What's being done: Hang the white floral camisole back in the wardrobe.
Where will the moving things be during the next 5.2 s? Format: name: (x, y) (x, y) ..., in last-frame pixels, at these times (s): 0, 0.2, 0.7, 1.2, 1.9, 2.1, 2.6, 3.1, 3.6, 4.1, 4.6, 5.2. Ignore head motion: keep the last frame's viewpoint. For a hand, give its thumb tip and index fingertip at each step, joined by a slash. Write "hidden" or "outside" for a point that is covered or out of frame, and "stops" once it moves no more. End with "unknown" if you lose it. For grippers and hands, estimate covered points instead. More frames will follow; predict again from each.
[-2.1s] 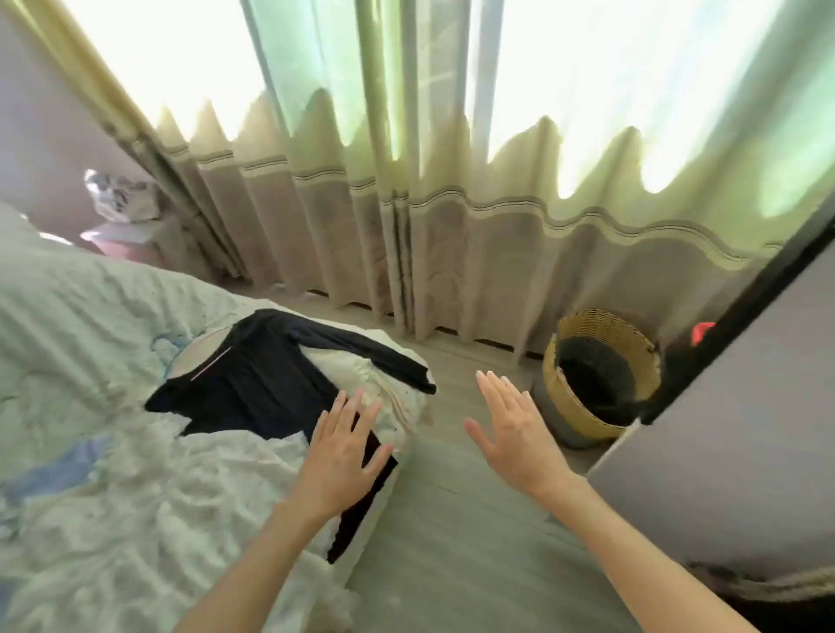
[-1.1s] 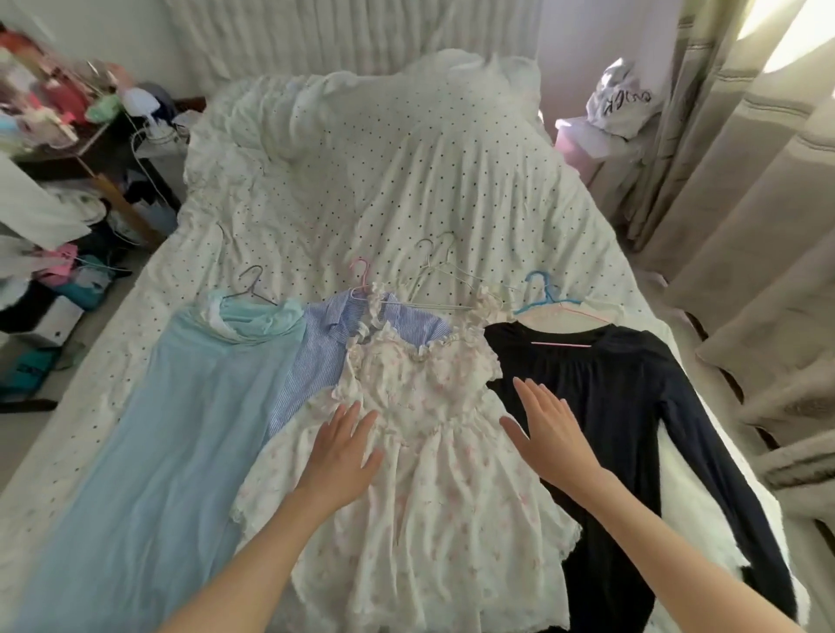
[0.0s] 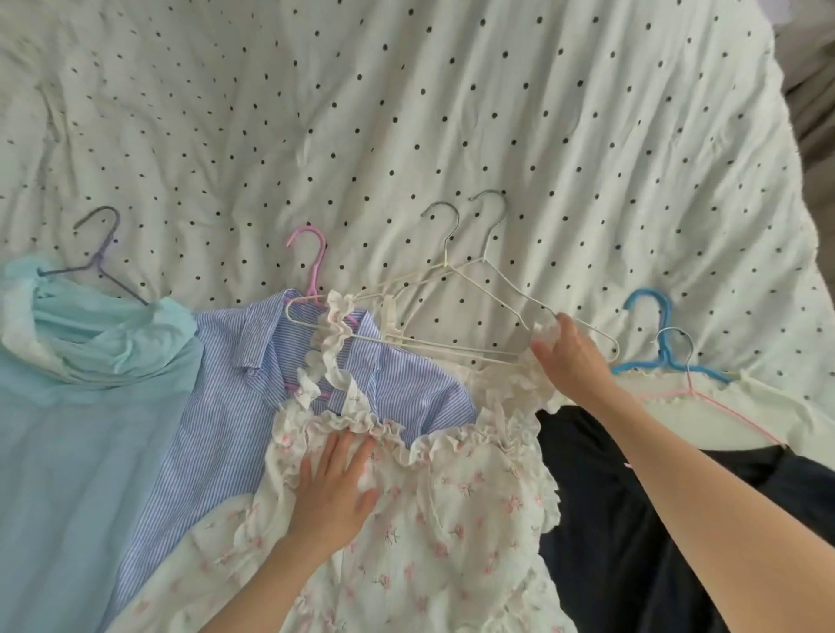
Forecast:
white floral camisole on hanger: (424, 535) (426, 533) (411, 569) outside hidden hidden hidden hidden hidden hidden hidden hidden
left hand: (378, 495)/(373, 446) (374, 477)/(369, 426) (308, 455)/(296, 388) unknown
right hand: (537, 336)/(557, 316) (542, 331)/(544, 330) (661, 393)/(689, 456) unknown

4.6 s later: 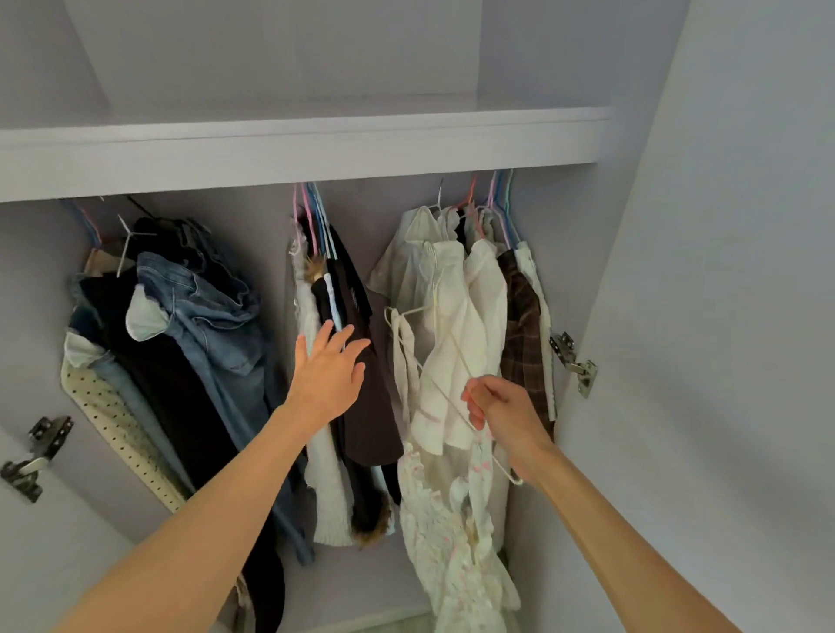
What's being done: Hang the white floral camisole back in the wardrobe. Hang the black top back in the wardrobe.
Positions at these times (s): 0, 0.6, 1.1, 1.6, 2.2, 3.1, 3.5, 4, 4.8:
white floral camisole on hanger: (450, 548) (400, 483) (357, 418) (390, 398) (408, 393) (419, 408) hidden hidden hidden
left hand: (359, 355)/(364, 329) (320, 336)/(322, 323) (307, 323)/(305, 286) (307, 326)/(303, 284) (312, 326)/(305, 281) (140, 518)/(87, 476) unknown
right hand: (470, 385)/(464, 404) (400, 370)/(393, 381) (404, 250)/(392, 254) (431, 261)/(416, 263) (462, 255)/(457, 260) (247, 427)/(240, 388) outside unknown

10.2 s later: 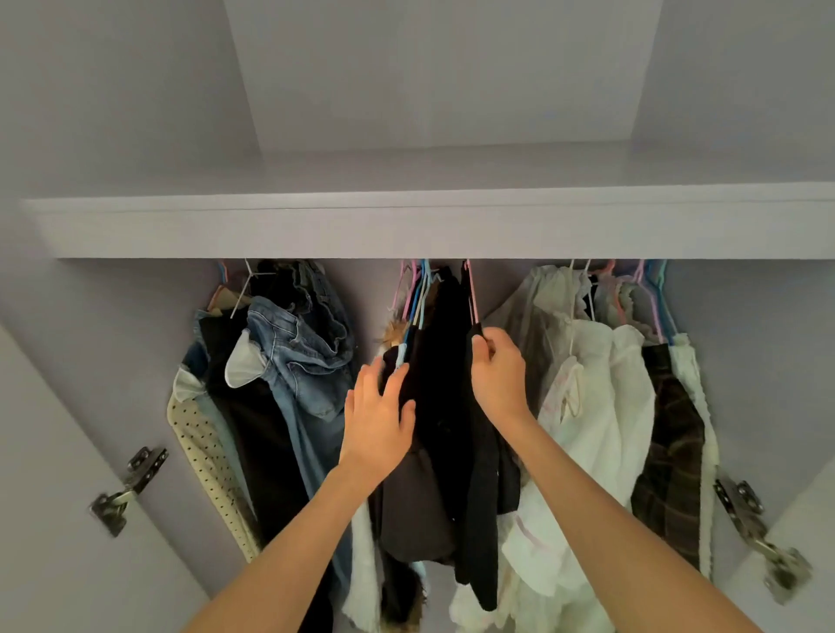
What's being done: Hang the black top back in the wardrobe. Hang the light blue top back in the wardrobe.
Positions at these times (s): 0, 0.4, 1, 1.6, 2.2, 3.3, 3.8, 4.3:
black long-sleeved top on hanger: (485, 483) (472, 447) (445, 452) (460, 451) (478, 488) stops
left hand: (409, 399)/(400, 361) (421, 389)/(412, 354) (403, 392)/(390, 365) (379, 392)/(367, 352) outside unknown
right hand: (481, 334)/(476, 333) (469, 325)/(466, 329) (415, 331)/(412, 331) (416, 352)/(431, 322) outside/(215, 590) unknown

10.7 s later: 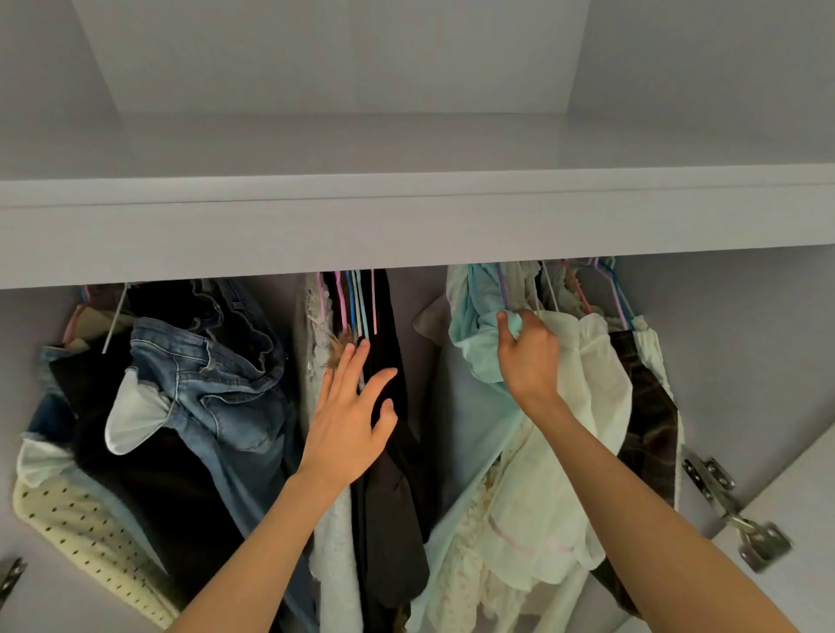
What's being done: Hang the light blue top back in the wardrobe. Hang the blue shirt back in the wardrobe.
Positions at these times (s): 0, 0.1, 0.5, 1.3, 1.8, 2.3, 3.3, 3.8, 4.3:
left hand: (387, 401)/(391, 369) (387, 399)/(390, 368) (386, 400)/(390, 367) (371, 546)/(359, 480) outside unknown
right hand: (503, 308)/(510, 315) (504, 312)/(514, 319) (542, 326)/(550, 333) (513, 434)/(529, 384) outside unknown

